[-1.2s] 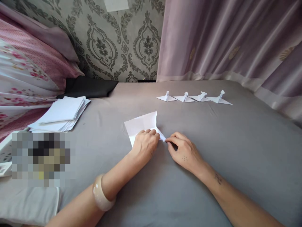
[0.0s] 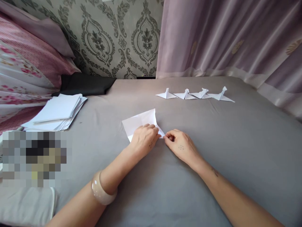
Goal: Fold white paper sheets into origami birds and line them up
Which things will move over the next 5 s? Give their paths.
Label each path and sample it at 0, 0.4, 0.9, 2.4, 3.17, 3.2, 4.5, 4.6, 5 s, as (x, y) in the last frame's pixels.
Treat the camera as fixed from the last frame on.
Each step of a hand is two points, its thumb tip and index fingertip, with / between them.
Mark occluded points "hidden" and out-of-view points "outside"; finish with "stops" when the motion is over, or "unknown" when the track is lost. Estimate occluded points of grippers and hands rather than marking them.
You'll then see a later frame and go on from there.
partly folded white paper sheet: (141, 125) (142, 124) (142, 124) (144, 123) stops
left hand: (159, 134)/(154, 139) (160, 134)/(155, 138) (160, 134)/(154, 138) (146, 137)/(148, 135) (137, 130)/(140, 133) (137, 130)/(140, 134) (139, 123)/(140, 126) stops
right hand: (167, 138)/(165, 141) (167, 136)/(168, 136) (174, 145)/(163, 141) (164, 148)/(157, 140) (158, 149)/(157, 140) (158, 149)/(157, 140) (150, 148)/(154, 136) (149, 149)/(154, 135) (148, 147)/(151, 134)

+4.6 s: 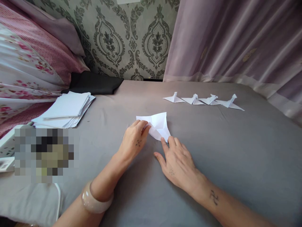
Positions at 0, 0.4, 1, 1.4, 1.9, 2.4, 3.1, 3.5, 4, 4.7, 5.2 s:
partly folded white paper sheet: (155, 126) (154, 126) (154, 126) (155, 126) (168, 132) (167, 127) (165, 124) (165, 123) (164, 122) (162, 123) (162, 124)
left hand: (149, 127)/(149, 129) (150, 127)/(148, 131) (149, 127)/(148, 133) (148, 126)/(148, 130) (156, 130)/(155, 140) unknown
right hand: (158, 154)/(162, 140) (157, 152)/(160, 138) (155, 148)/(159, 136) (152, 150)/(159, 137) (174, 149)/(176, 134) (169, 146)/(159, 141) (163, 139)/(161, 142) (163, 138)/(161, 143) (160, 133)/(165, 140) (160, 133)/(163, 137) (162, 134)/(165, 137)

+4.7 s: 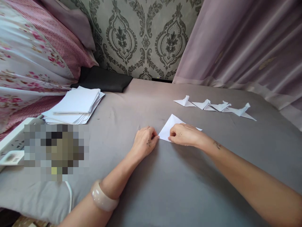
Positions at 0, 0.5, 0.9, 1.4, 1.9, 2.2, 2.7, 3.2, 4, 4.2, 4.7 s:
left hand: (157, 137)/(156, 138) (157, 139)/(164, 141) (164, 147)/(164, 148) (168, 150)/(169, 142) (167, 150)/(173, 142) (166, 150)/(175, 142) (162, 149)/(168, 146) (152, 143)/(158, 138) (157, 137)/(159, 140) stops
right hand: (172, 138)/(175, 142) (174, 140)/(177, 143) (173, 141)/(176, 143) (178, 142)/(178, 144) (181, 141)/(183, 141) (184, 143)/(180, 141) (168, 139)/(165, 136) (166, 139)/(161, 137) (164, 139)/(158, 137) (164, 139)/(159, 137) (172, 139)/(167, 137)

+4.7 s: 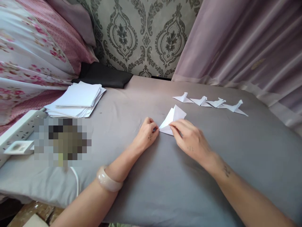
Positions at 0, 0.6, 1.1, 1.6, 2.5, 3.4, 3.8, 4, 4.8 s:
partly folded white paper sheet: (173, 120) (172, 121) (171, 122) (172, 121) (170, 121) (170, 121) (171, 121) (171, 122) (179, 124)
left hand: (157, 130)/(158, 132) (157, 129)/(158, 132) (158, 130)/(158, 132) (158, 129)/(158, 132) (151, 127)/(152, 130) (151, 127)/(151, 130) (151, 125)/(153, 127) (152, 127)/(160, 126) (162, 137)/(174, 134)
right hand: (172, 129)/(167, 128) (167, 144)/(167, 132) (171, 144)/(172, 133) (169, 142)/(169, 132) (153, 144)/(161, 131) (149, 143)/(158, 130) (159, 143)/(165, 136) (173, 141)/(170, 136) (187, 130)/(184, 129)

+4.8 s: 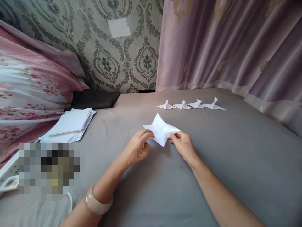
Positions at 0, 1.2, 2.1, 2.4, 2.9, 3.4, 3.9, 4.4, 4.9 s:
partly folded white paper sheet: (161, 130) (151, 137) (151, 137) (151, 135) (151, 134) (151, 134) (151, 133) (152, 133) (154, 133)
left hand: (145, 145)/(156, 140) (162, 152)/(159, 154) (163, 149)/(163, 153) (162, 148)/(163, 150) (164, 145)/(162, 151) (162, 146)/(162, 151) (161, 147)/(163, 151) (162, 145)/(162, 151) (154, 145)/(155, 146)
right hand: (170, 134)/(168, 133) (177, 153)/(169, 151) (177, 153)/(170, 152) (178, 153)/(172, 153) (181, 153)/(173, 152) (176, 156)/(171, 153) (176, 155)/(171, 153) (178, 153)/(168, 146) (171, 158)/(165, 149)

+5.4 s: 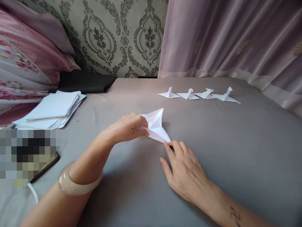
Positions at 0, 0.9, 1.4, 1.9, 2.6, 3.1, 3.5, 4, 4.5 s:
partly folded white paper sheet: (153, 124) (152, 125) (151, 125) (152, 125) (165, 128) (158, 129) (157, 129) stops
left hand: (147, 132)/(146, 132) (148, 130)/(141, 134) (151, 124)/(140, 130) (147, 125)/(143, 130) (145, 137)/(152, 140) (135, 146)/(142, 147) (139, 146)/(141, 149) (140, 144)/(141, 147) (140, 144)/(141, 148)
right hand: (164, 158)/(163, 146) (156, 155)/(159, 140) (153, 150)/(155, 135) (160, 157)/(161, 142) (166, 142)/(163, 143) (159, 148)/(156, 147) (153, 144)/(156, 148) (151, 141)/(160, 149) (152, 140)/(159, 146)

